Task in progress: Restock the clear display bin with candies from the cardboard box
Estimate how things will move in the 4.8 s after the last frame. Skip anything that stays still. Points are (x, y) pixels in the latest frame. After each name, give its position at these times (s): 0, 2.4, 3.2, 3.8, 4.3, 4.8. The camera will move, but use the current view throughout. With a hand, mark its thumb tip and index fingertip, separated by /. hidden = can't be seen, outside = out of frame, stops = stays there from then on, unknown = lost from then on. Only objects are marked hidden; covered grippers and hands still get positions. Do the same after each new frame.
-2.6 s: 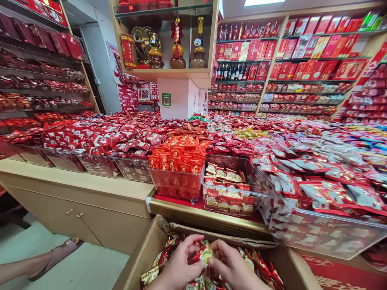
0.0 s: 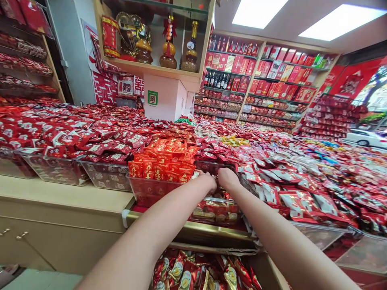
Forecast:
red and gold wrapped candy: hidden hidden (189, 263) (196, 260) (196, 277) hidden
right hand: (221, 176)/(219, 177) (189, 280)/(185, 276) (195, 264)/(191, 268) (204, 254)/(202, 268) (203, 280)/(207, 281) (214, 185)/(215, 185)

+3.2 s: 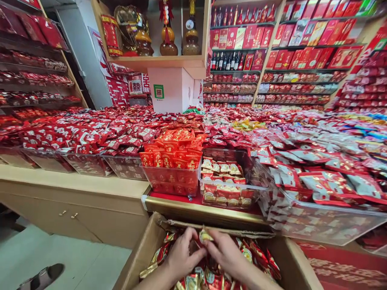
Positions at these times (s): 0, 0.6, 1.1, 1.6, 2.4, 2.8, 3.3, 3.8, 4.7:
red and gold wrapped candy: (202, 239) (206, 237) (206, 251) hidden hidden hidden hidden hidden hidden
red and gold wrapped candy: hidden hidden hidden hidden hidden hidden (200, 265) (202, 248) (198, 251)
left hand: (205, 248)/(201, 240) (203, 242)/(201, 230) (193, 236)/(196, 229) (197, 266)/(202, 266) (189, 275)/(191, 269) outside (197, 276)/(200, 260) (201, 245)/(199, 230) (204, 257)/(203, 247)
right hand: (207, 241)/(204, 244) (214, 232)/(213, 244) (213, 254)/(217, 255) (223, 170)/(225, 170) (210, 181)/(208, 182) (206, 277)/(202, 267) (209, 265)/(205, 268) (209, 251)/(209, 250) (205, 258)/(202, 250)

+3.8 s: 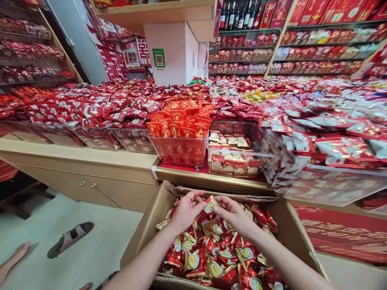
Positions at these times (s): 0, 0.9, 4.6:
left hand: (207, 203)/(205, 192) (210, 212)/(209, 205) (207, 228)/(208, 222)

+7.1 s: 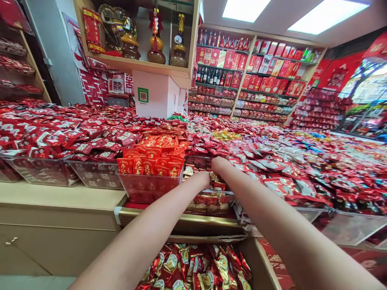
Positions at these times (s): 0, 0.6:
right hand: (212, 167)/(213, 166) (264, 136)/(259, 136)

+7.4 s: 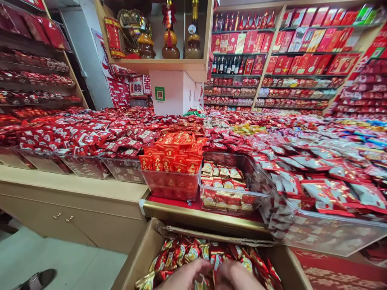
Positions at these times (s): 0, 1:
left hand: outside/(215, 267) (214, 267)/(210, 250)

